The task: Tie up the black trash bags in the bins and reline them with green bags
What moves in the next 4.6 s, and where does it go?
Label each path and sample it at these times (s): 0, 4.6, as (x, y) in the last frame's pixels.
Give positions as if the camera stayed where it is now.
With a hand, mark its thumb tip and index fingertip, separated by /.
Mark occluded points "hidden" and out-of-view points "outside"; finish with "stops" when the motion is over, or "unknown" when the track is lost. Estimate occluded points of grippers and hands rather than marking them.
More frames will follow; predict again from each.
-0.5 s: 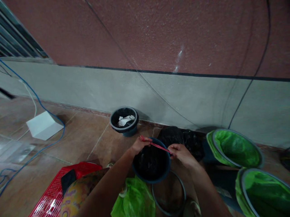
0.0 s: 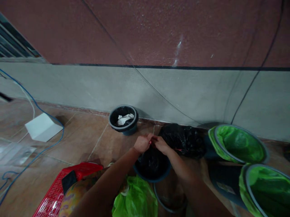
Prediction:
black trash bag with red drawstring: (151, 160) (192, 144)
blue plastic bin: (152, 169) (152, 162)
green trash bag: (138, 198) (154, 209)
left hand: (150, 142)/(153, 138) (139, 151)/(136, 150)
right hand: (151, 140)/(147, 141) (159, 183)/(161, 183)

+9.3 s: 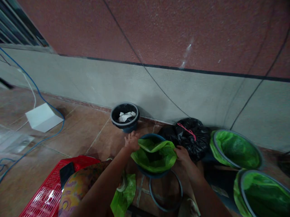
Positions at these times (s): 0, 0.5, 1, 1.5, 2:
left hand: (139, 145)/(139, 134) (141, 138)/(140, 141) (139, 140)/(139, 137) (142, 138)/(144, 139) unknown

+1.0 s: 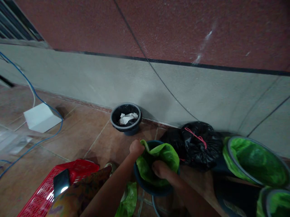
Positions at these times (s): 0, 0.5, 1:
left hand: (141, 146)/(141, 142) (145, 145)/(147, 145) unknown
right hand: (152, 158)/(153, 160) (167, 146)/(166, 148) (169, 142)/(169, 139)

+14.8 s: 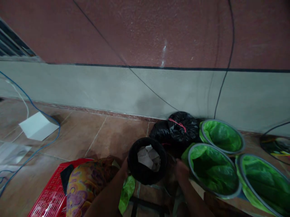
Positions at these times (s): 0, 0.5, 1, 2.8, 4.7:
gray bin rim ring: (170, 177) (172, 185) (164, 139) (164, 141) (164, 141)
right hand: (178, 164)/(176, 163) (178, 167)/(176, 168) (175, 137)/(174, 135) (157, 140)/(157, 142) (161, 165)/(165, 163)

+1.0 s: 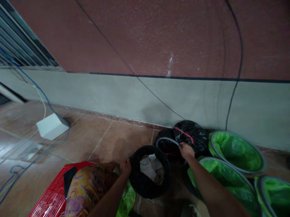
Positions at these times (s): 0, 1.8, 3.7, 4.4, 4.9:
left hand: (128, 160)/(130, 163) (143, 143)/(143, 143) (132, 156)/(127, 148) (131, 149)/(132, 149) unknown
right hand: (180, 147)/(180, 145) (161, 149)/(161, 151) (164, 178)/(169, 175) (173, 166)/(173, 167) (169, 178)/(167, 179)

